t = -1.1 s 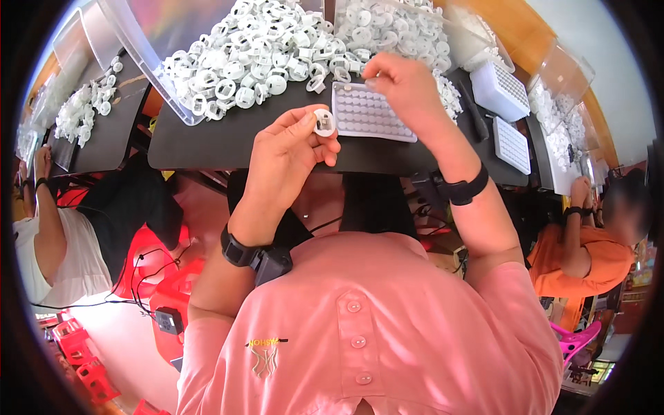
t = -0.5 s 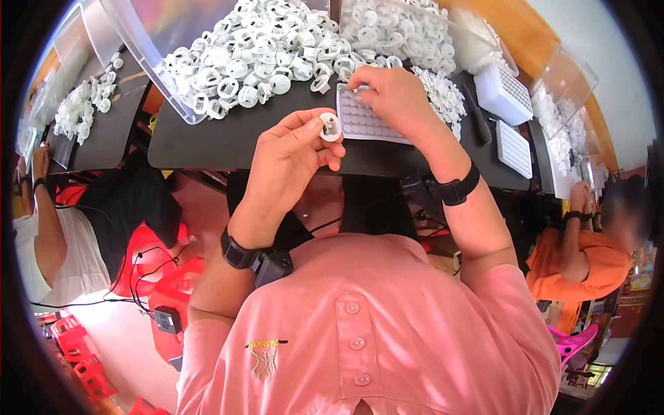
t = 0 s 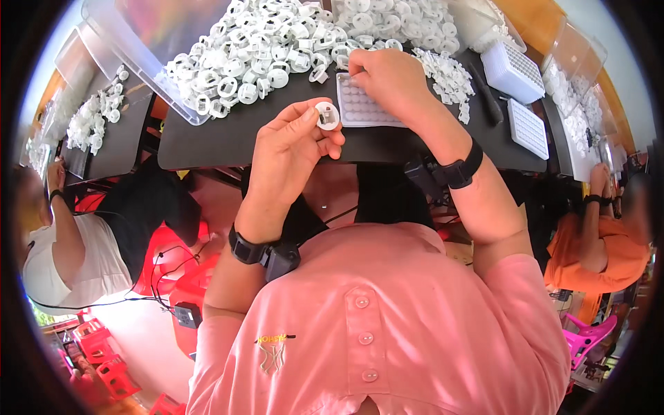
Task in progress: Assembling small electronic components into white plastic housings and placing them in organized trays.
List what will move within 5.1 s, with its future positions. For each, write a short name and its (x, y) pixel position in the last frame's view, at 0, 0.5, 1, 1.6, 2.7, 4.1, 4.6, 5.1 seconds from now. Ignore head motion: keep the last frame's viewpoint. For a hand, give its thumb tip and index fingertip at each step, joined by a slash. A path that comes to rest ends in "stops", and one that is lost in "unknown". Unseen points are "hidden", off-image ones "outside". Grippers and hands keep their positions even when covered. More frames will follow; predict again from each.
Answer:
round white plastic housing: (327, 115) (325, 116) (324, 116) (315, 94) (323, 113) (330, 120) (329, 120) (322, 122)
small silver button cells: hidden hidden hidden (316, 159) (328, 114) (328, 121) (329, 122) (323, 123)
left hand: (309, 109)/(330, 104) (308, 110)/(327, 105) (306, 109)/(325, 105) (299, 90)/(316, 82) (303, 105)/(320, 97) (313, 111)/(332, 107) stops
right hand: (361, 78)/(360, 76) (358, 81)/(357, 75) (360, 77)/(355, 72) (324, 158)/(328, 157) (340, 115)/(340, 106) (333, 119)/(342, 118) (329, 110)/(335, 108) (396, 118)/(401, 112)

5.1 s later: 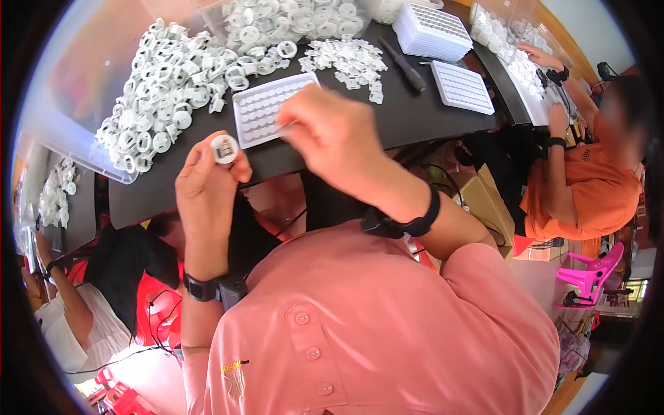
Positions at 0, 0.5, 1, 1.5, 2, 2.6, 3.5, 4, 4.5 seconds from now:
small white plastic cover: (376, 98) (376, 98) (376, 98) (379, 110) (367, 110) (374, 109) (283, 118) (214, 152) (215, 154)
left hand: (207, 147)/(228, 134) (200, 147)/(227, 135) (197, 155)/(223, 135) (200, 155)/(229, 138) (200, 156)/(226, 138) (194, 154)/(223, 135) (199, 152)/(225, 132) (203, 150)/(225, 132) (205, 152)/(226, 134)
right hand: (292, 123)/(293, 116) (391, 103)/(393, 101) (394, 107)/(392, 100) (386, 113)/(388, 101) (377, 110)/(369, 100) (380, 110)/(369, 102) (295, 113)/(298, 107) (221, 146)/(230, 147) (223, 146)/(232, 149)

